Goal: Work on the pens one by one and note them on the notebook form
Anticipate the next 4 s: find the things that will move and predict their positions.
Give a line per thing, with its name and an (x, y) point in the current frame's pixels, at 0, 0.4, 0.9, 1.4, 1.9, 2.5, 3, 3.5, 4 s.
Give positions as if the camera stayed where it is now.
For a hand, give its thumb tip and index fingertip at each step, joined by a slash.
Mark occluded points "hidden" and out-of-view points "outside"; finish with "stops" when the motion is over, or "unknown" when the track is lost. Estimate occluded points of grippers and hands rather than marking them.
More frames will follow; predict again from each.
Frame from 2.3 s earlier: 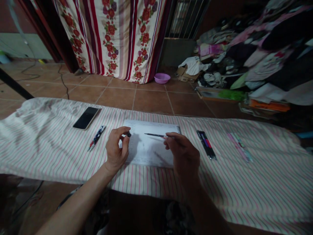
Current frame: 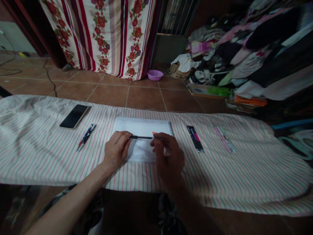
thin black ink refill: (144, 138) (140, 138) (135, 137) (135, 138) hidden hidden hidden hidden hidden
right hand: (156, 141)/(154, 137) (152, 141)/(149, 137) (147, 141)/(145, 137) (144, 140)/(141, 135) (141, 141)/(136, 135) (154, 133)/(151, 130) (155, 134)/(154, 134) (149, 133)/(149, 132) (148, 134)/(148, 131)

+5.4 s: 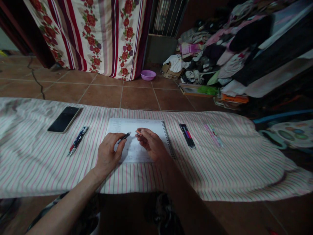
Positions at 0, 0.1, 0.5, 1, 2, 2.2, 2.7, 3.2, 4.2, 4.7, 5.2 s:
right hand: (141, 129)/(139, 131) (141, 129)/(138, 130) (141, 130)/(140, 127) (146, 128)/(142, 127) (147, 130)/(140, 130) (146, 130)/(140, 130) (146, 130)/(140, 130) (146, 130)/(140, 130) (143, 133)/(139, 129) (141, 136)/(138, 130) (139, 137)/(138, 129)

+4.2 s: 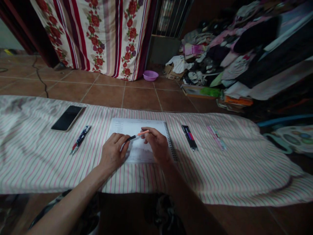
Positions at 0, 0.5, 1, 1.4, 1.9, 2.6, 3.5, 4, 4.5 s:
orange pen top with clip: (143, 133) (143, 134) (141, 134) (140, 135) (140, 136) (138, 140) (140, 141) (141, 141) (139, 140)
right hand: (146, 133)/(141, 129) (143, 137)/(140, 130) (141, 137)/(140, 129) (141, 137)/(139, 132) (140, 138)/(139, 135) (138, 141)/(137, 140) (139, 138)/(138, 144) (141, 137)/(141, 138) (140, 140)/(137, 139)

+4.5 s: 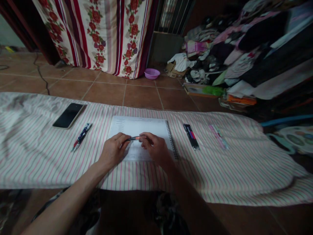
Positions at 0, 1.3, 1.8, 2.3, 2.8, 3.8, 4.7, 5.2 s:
right hand: (141, 138)/(139, 137) (141, 140)/(142, 132) (142, 140)/(141, 136) (142, 142)/(140, 138) (142, 141)/(142, 144) (144, 140)/(141, 139) stops

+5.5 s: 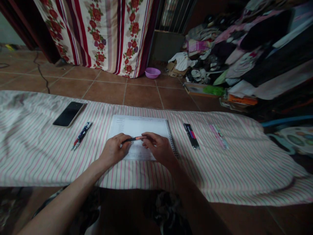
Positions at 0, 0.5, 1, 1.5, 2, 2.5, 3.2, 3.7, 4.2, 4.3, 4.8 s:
right hand: (143, 139)/(141, 137) (144, 138)/(142, 140) (144, 136)/(146, 147) (145, 135)/(144, 145) (144, 140)/(143, 136) (143, 139)/(142, 140) (147, 135)/(144, 140) (146, 138)/(143, 137) (145, 137)/(146, 143) (145, 136)/(146, 144) (145, 138)/(142, 135)

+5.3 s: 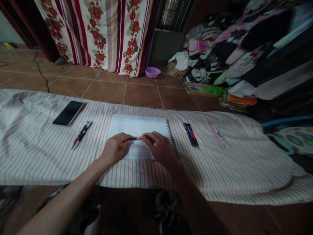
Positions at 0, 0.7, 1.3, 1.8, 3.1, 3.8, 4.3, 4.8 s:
black pen barrel: (128, 140) (130, 141) (129, 139) (129, 140) (131, 138) (133, 148) (136, 153) (134, 153)
orange pen top with clip: (141, 138) (142, 138) (142, 137) (142, 139) (139, 127) (142, 130) (143, 131) (143, 133)
left hand: (131, 141)/(133, 139) (132, 143)/(135, 141) (131, 141)/(134, 139) (132, 141)/(135, 140) (136, 138)/(135, 135) (140, 139)/(143, 143) (141, 143)/(144, 148) (141, 145)/(143, 149)

